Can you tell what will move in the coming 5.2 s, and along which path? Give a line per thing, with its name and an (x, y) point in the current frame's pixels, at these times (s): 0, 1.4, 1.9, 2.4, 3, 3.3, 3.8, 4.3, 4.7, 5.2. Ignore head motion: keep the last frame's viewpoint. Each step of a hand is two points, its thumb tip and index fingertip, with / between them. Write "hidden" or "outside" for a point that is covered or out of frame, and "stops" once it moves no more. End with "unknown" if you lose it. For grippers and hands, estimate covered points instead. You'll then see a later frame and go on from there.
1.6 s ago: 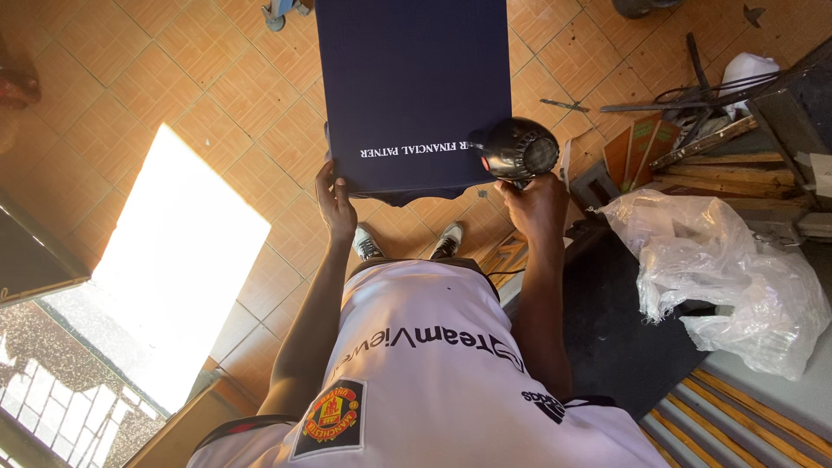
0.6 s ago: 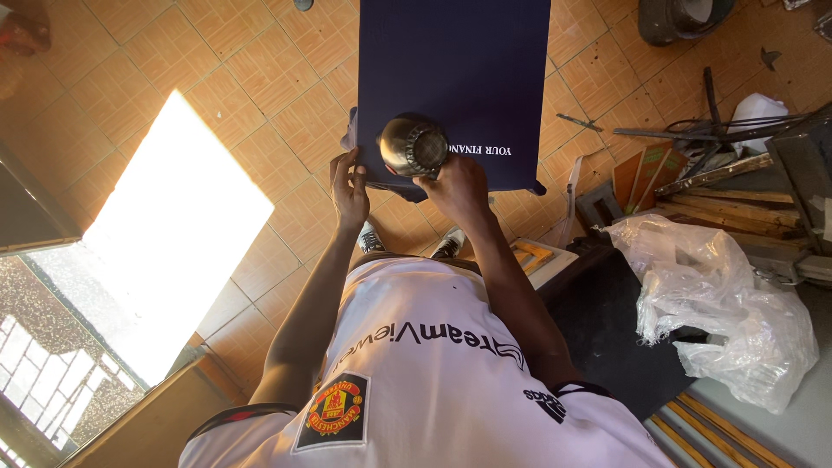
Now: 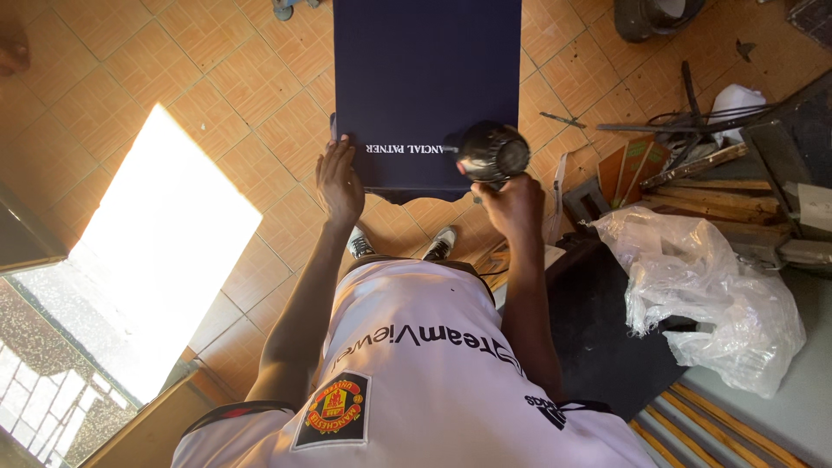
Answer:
black hair dryer: (491, 153) (400, 154) (503, 147) (510, 152) (383, 150) (440, 157) (525, 156) (470, 147) (401, 159) (521, 152)
left hand: (350, 168)/(356, 149) (347, 171)/(335, 150) (431, 201)/(433, 192) (380, 187)/(382, 182) (358, 192)/(363, 185) (374, 177)/(345, 152) (453, 208)/(455, 194) (352, 190)/(346, 169) (361, 190)/(329, 155) (410, 182)/(372, 145)
right hand: (474, 185)/(496, 193) (409, 177)/(422, 183) (490, 181)/(503, 185) (497, 187)/(512, 187) (394, 175)/(404, 180) (439, 190)/(454, 193) (508, 187)/(517, 194) (458, 177)/(473, 183) (411, 185)/(424, 192) (498, 184)/(515, 194)

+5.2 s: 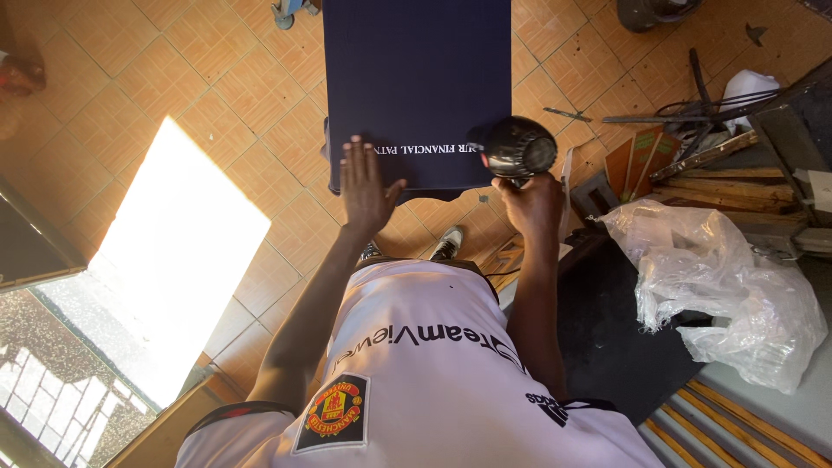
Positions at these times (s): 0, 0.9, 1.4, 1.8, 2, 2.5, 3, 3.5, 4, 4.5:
black hair dryer: (517, 148) (429, 153) (435, 160) (506, 152) (482, 163) (452, 178) (494, 173) (555, 144) (517, 156) (412, 159)
navy printed shirt on platen: (417, 88) (415, 90) (408, 78) (342, 77) (273, 44) outside hidden hidden hidden hidden
navy printed shirt on platen: hidden hidden hidden hidden hidden (696, 35) (567, 58) (451, 79) (441, 84) (443, 87)
left hand: (409, 182)/(370, 146) (374, 191)/(371, 189) (368, 193)/(363, 186) (384, 190)/(386, 187) (417, 184)/(412, 170) (435, 183)/(427, 148) (453, 174)/(439, 126) (435, 209)/(431, 178) (416, 206)/(412, 182) (428, 202)/(385, 131)
right hand: (496, 181)/(513, 190) (428, 177)/(444, 186) (433, 186)/(448, 194) (482, 188)/(494, 193) (465, 194)/(477, 191) (430, 204)/(441, 193) (475, 197)/(480, 181) (537, 174)/(552, 182) (503, 186)/(520, 190) (422, 190)/(429, 194)

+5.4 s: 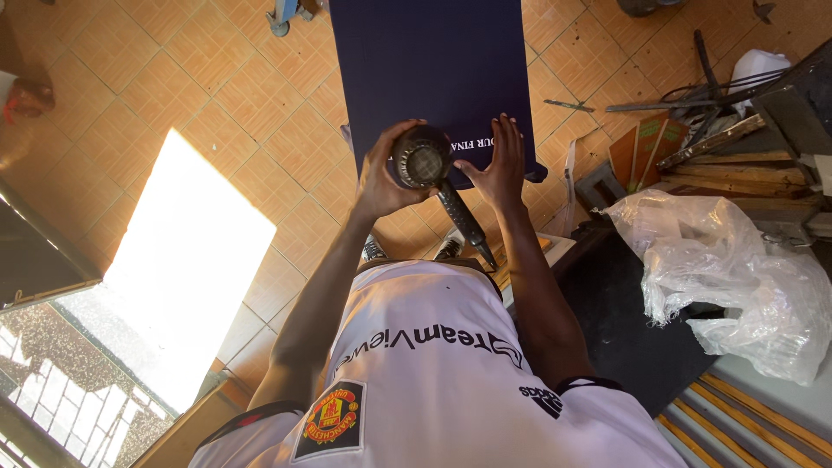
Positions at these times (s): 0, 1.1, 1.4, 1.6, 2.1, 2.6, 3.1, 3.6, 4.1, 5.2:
black hair dryer: (421, 157) (418, 158) (377, 160) (417, 162) (523, 151) (458, 158) (446, 159) (529, 150) (414, 165) (432, 160)
left hand: (442, 192)/(413, 120) (441, 194)/(414, 119) (405, 186)/(361, 123) (439, 192)/(406, 128) (437, 176)/(410, 129) (391, 183)/(343, 150) (390, 178)/(351, 150) (424, 211)/(422, 197) (374, 191)/(374, 188) (342, 186)/(335, 176)
right hand: (452, 162)/(493, 122) (459, 170)/(507, 126) (435, 182)/(438, 160) (410, 204)/(425, 186) (496, 183)/(502, 185) (440, 195)/(445, 190) (445, 197)/(449, 176) (502, 181)/(511, 184) (422, 199)/(425, 187) (432, 196)/(439, 185)

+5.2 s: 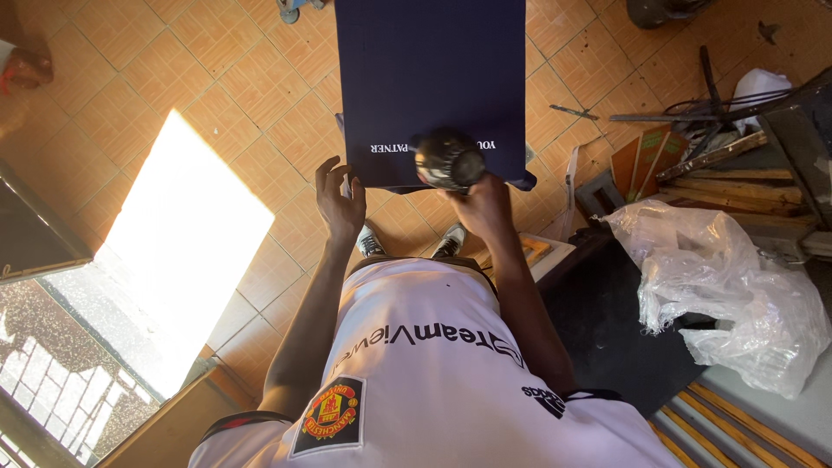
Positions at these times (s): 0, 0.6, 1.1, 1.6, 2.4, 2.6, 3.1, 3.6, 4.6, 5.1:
black hair dryer: (449, 159) (479, 152) (482, 160) (441, 174) (501, 176) (543, 164) (572, 152) (512, 156) (450, 161) (538, 151)
navy printed shirt on platen: (432, 86) (432, 86) (335, 81) outside outside hidden hidden hidden hidden hidden
navy printed shirt on platen: hidden hidden hidden (746, 15) (587, 50) (526, 63) (450, 87) (438, 89) (431, 87) (431, 88)
left hand: (355, 180)/(349, 169) (436, 198)/(414, 153) (433, 189)/(431, 180) (376, 152)/(392, 153) (434, 172)/(442, 168) (442, 180)/(433, 166) (375, 173)/(370, 156) (362, 171)/(355, 154) (348, 171)/(347, 153) (346, 171)/(344, 153)
right hand: (446, 194)/(454, 184) (459, 186)/(477, 168) (457, 192)/(462, 198) (418, 205)/(429, 196) (481, 203)/(484, 197) (506, 192)/(508, 188) (541, 183)/(550, 192) (496, 188)/(508, 197) (444, 195)/(460, 191) (513, 184)/(524, 192)

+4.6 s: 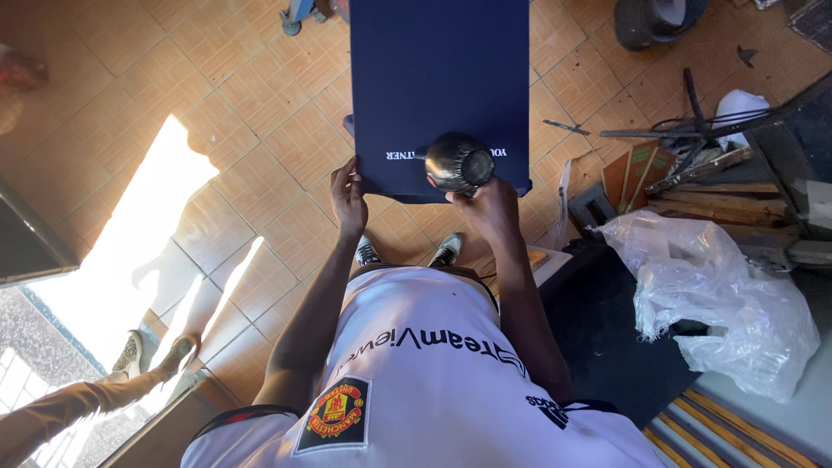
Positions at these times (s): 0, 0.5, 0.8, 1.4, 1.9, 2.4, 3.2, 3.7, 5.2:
black hair dryer: (459, 164) (543, 156) (544, 159) (448, 153) (422, 164) (530, 155) (421, 153) (463, 161) (394, 149)
navy printed shirt on platen: (441, 94) (441, 94) (439, 94) (435, 92) (433, 89) (423, 88) stops
left hand: (355, 174)/(354, 156) (353, 174)/(352, 157) (350, 174)/(349, 157) (349, 172)/(348, 156) (349, 172)/(347, 155) (431, 179)/(403, 145) (358, 187)/(346, 163) (388, 182)/(356, 155) (364, 194)/(359, 183)
right hand: (453, 196)/(468, 194) (519, 188)/(529, 195) (520, 193)/(528, 195) (447, 184)/(461, 191) (428, 192)/(447, 194) (513, 186)/(531, 186) (426, 181)/(442, 185) (456, 191)/(471, 192) (403, 176)/(411, 170)

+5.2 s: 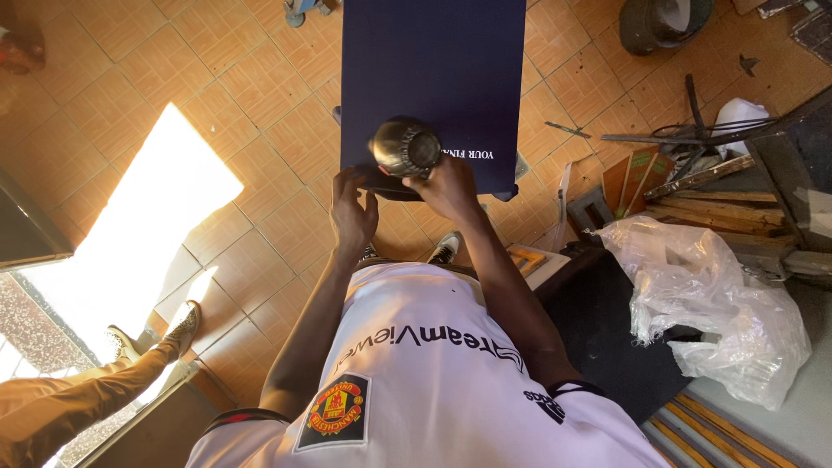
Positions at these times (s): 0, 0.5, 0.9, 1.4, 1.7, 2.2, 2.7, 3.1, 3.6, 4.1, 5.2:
black hair dryer: (404, 148) (477, 154) (520, 154) (482, 154) (471, 162) (500, 172) (506, 174) (575, 167) (532, 174) (483, 168) (458, 165)
navy printed shirt on platen: (432, 91) (432, 91) (432, 91) (357, 78) (256, 25) outside hidden hidden hidden hidden hidden
navy printed shirt on platen: hidden hidden hidden hidden (782, 7) (722, 38) (589, 60) (480, 81) (426, 82) (422, 85) (428, 79)
left hand: (371, 192)/(367, 181) (434, 193)/(422, 162) (431, 203)/(437, 199) (406, 190)/(394, 174) (434, 179)/(429, 149) (450, 176)/(448, 150) (449, 184)/(446, 160) (439, 200)/(433, 176) (381, 203)/(369, 175) (367, 199)/(354, 170) (380, 201)/(360, 167)
right hand: (412, 176)/(420, 170) (463, 187)/(478, 172) (501, 182)/(510, 192) (460, 182)/(480, 176) (462, 195)/(465, 184) (462, 195)/(467, 197) (481, 205)/(481, 201) (538, 187)/(542, 187) (515, 199)/(524, 205) (468, 194)/(483, 198) (453, 201)/(461, 177)

